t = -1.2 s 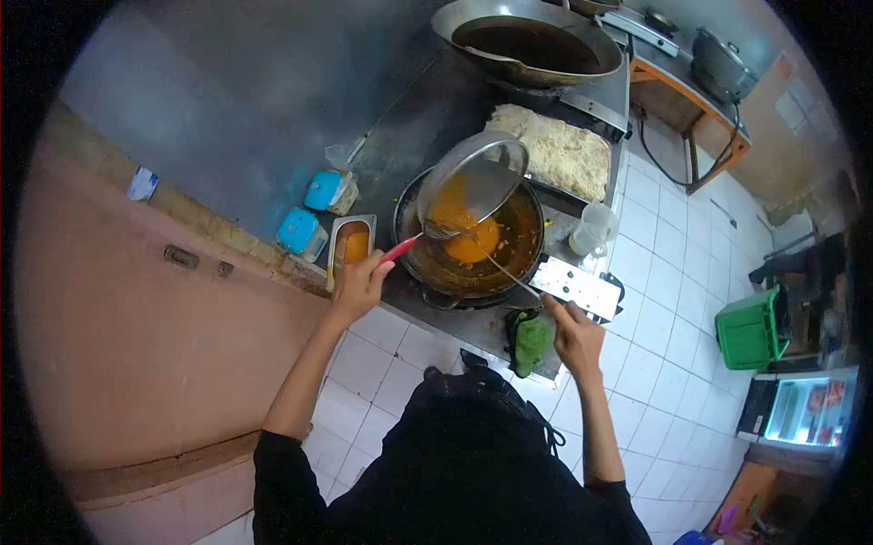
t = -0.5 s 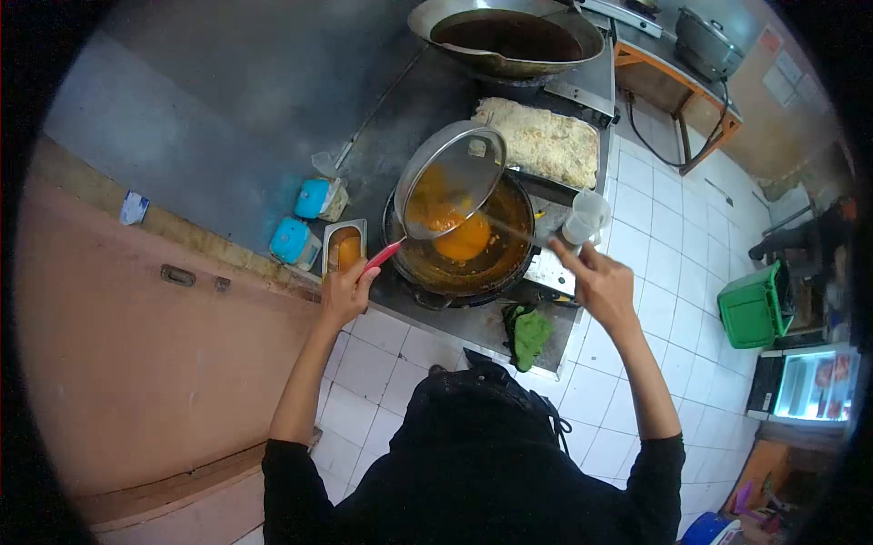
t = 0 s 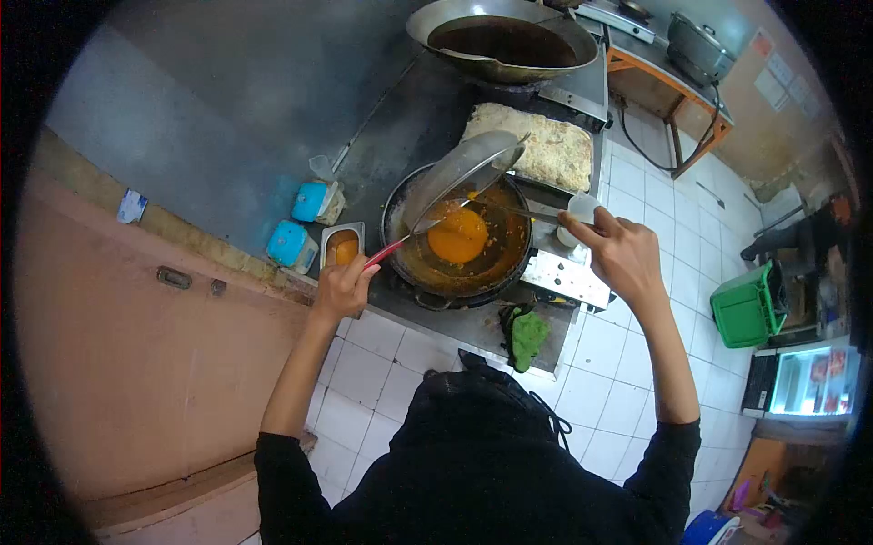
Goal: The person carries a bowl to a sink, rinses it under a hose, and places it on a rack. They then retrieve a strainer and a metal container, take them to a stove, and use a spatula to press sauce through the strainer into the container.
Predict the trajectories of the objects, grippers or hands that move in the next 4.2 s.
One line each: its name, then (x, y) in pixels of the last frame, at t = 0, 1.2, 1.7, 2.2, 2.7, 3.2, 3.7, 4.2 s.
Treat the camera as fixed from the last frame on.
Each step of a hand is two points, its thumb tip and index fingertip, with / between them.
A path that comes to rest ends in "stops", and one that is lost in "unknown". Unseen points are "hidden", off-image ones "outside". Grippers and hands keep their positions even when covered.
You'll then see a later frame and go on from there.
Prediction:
metal mesh strainer with red handle: (458, 183) (454, 198) (456, 199) (436, 187) (437, 180) (453, 188) (449, 180) (456, 182)
slotted metal spatula: (510, 210) (501, 213) (505, 226) (519, 232) (509, 178) (497, 185) (485, 170) (495, 188)
left hand: (374, 263)/(365, 267) (375, 278)/(366, 280) (377, 281)/(369, 282) (370, 284)/(362, 288) (371, 281)/(369, 292) (367, 280)/(362, 289) (362, 271)/(350, 282) (371, 270)/(359, 280)
right hand: (596, 238)/(568, 213) (566, 230)/(539, 211) (563, 237)/(550, 219) (605, 256)/(582, 240) (608, 189)/(593, 178) (596, 150)/(575, 151) (587, 128)/(542, 143) (598, 151)/(556, 155)

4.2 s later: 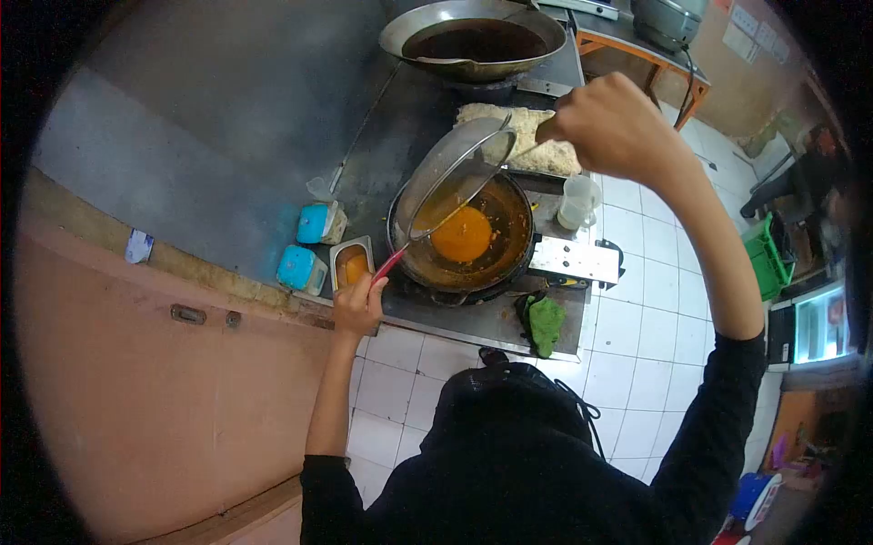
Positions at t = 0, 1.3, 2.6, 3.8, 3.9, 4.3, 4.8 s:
metal mesh strainer with red handle: (453, 178) (402, 180) (364, 178) (350, 175) (355, 175) (378, 175) (373, 175)
slotted metal spatula: (491, 174) (508, 246) (517, 189) (451, 169) (470, 158) (533, 205) (507, 251)
left hand: (384, 275)/(374, 286) (375, 285)/(370, 302) (351, 281)/(353, 300) (341, 300)/(348, 315) (345, 298)/(352, 312) (361, 285)/(365, 301) (352, 284)/(352, 301)
right hand: (580, 124)/(542, 134) (580, 229)/(585, 225) (580, 207)/(555, 186) (465, 124)/(453, 126) (493, 107)/(481, 109) (564, 154)/(569, 155) (533, 242)/(536, 244)

